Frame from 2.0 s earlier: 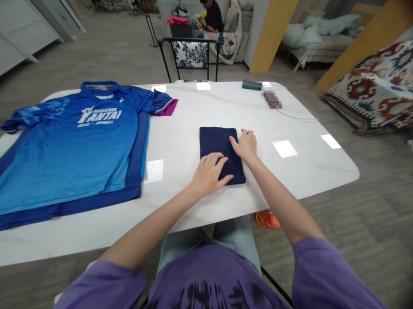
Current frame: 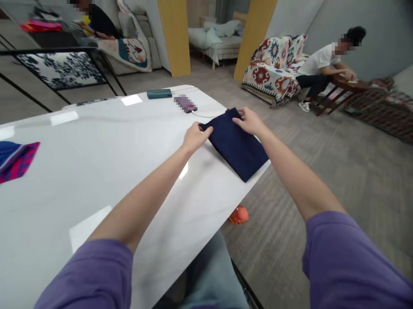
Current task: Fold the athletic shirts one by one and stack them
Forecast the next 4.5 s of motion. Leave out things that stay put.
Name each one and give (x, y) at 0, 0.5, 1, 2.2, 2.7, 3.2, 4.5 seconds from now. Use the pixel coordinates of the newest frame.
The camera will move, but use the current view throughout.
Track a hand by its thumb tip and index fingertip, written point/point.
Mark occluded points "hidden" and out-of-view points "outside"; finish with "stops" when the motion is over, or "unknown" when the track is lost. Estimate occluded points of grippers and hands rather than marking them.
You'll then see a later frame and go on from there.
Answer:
dark navy shirt: (237, 144) (231, 147) (222, 143) stops
blue Yantai Marathon T-shirt: (6, 149) (6, 149) hidden outside (131, 235) (162, 219) (137, 220)
left hand: (211, 129)/(204, 126) (142, 205)/(135, 185) outside outside (122, 281)/(119, 247) (74, 179)/(66, 168) outside
right hand: (230, 118)/(234, 110) (215, 142)/(216, 128) unknown

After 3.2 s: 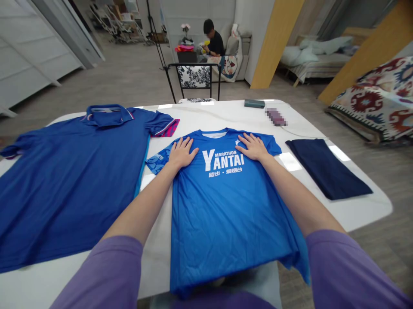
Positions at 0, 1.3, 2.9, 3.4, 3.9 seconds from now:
blue Yantai Marathon T-shirt: (229, 206) (229, 197) (232, 189) (233, 184) (244, 186)
left hand: (198, 149)/(193, 140) (185, 257)/(187, 230) (161, 144)/(153, 144) (167, 137)/(164, 138) (213, 110)/(211, 104)
right hand: (236, 147)/(239, 137) (269, 146)/(271, 142) (179, 287)/(190, 271) (187, 266)/(182, 262) (239, 271)/(224, 260)

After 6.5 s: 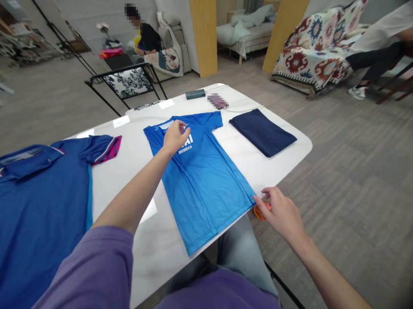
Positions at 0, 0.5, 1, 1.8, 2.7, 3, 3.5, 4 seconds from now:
blue Yantai Marathon T-shirt: (200, 179) (210, 181) (190, 184) (188, 184) (184, 185) (183, 213) (143, 285) (179, 192)
left hand: (188, 131)/(186, 128) (222, 122)/(218, 120) (158, 120)/(162, 126) (185, 127)/(180, 120) (193, 263)/(195, 241) (185, 301)/(196, 289) (104, 300)/(116, 287) (168, 171)/(164, 158)
right hand: (256, 198)/(262, 195) (254, 194)/(254, 196) (221, 216)/(217, 216) (212, 215)/(203, 193) (236, 226)/(219, 222) (242, 256)/(228, 260) (208, 242)/(203, 228) (174, 171)/(176, 154)

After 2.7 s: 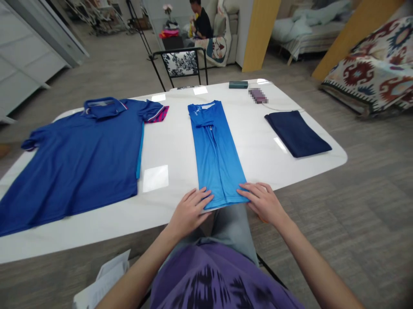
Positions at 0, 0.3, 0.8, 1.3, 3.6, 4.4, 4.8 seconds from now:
blue Yantai Marathon T-shirt: (216, 154) (213, 172) (200, 186) (210, 159) (300, 140) (271, 126) (271, 126)
royal blue polo shirt: (81, 163) (81, 163) (81, 163) (81, 163) (81, 163) (67, 168) (65, 170)
left hand: (209, 212)/(215, 198) (200, 230)/(210, 227) (178, 185)/(179, 186) (204, 141)/(202, 131) (171, 164)/(165, 160) (117, 194)/(119, 191) (105, 199)/(102, 194)
right hand: (249, 200)/(237, 191) (250, 220)/(239, 219) (243, 181)/(239, 175) (210, 142)/(213, 129) (279, 125)/(283, 118) (142, 123)/(146, 115) (145, 104)/(145, 102)

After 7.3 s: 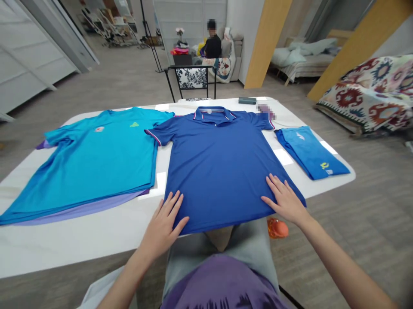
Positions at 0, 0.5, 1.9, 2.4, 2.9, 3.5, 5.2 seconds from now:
royal blue polo shirt: (225, 170) (219, 173) (238, 161) (249, 167) (231, 167) (221, 161) (244, 167)
left hand: (185, 216)/(184, 193) (157, 162)/(151, 158) (194, 87)/(188, 92) (218, 123)/(216, 120) (213, 145)/(208, 135) (211, 144)/(205, 135) (217, 142)/(209, 131)
right hand: (264, 196)/(264, 175) (227, 207)/(227, 183) (222, 224)/(219, 219) (249, 221)/(245, 207) (198, 120)/(197, 120) (193, 109)/(195, 108) (289, 200)/(291, 188)

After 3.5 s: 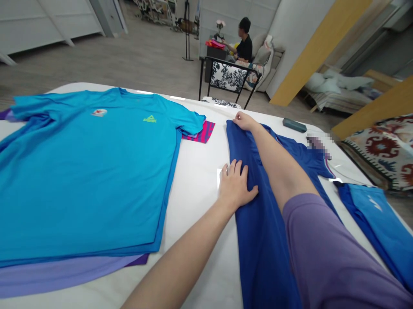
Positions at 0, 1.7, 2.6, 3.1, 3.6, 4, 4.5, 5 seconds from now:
royal blue polo shirt: (268, 219) (335, 274) (378, 284) (311, 263) (295, 242) (296, 236) (330, 271) outside
left hand: (257, 187)/(247, 167) (264, 183)/(254, 162) (341, 146)/(328, 150) unknown
right hand: (234, 121)/(235, 120) outside outside outside outside/(333, 278) outside/(324, 267) outside outside

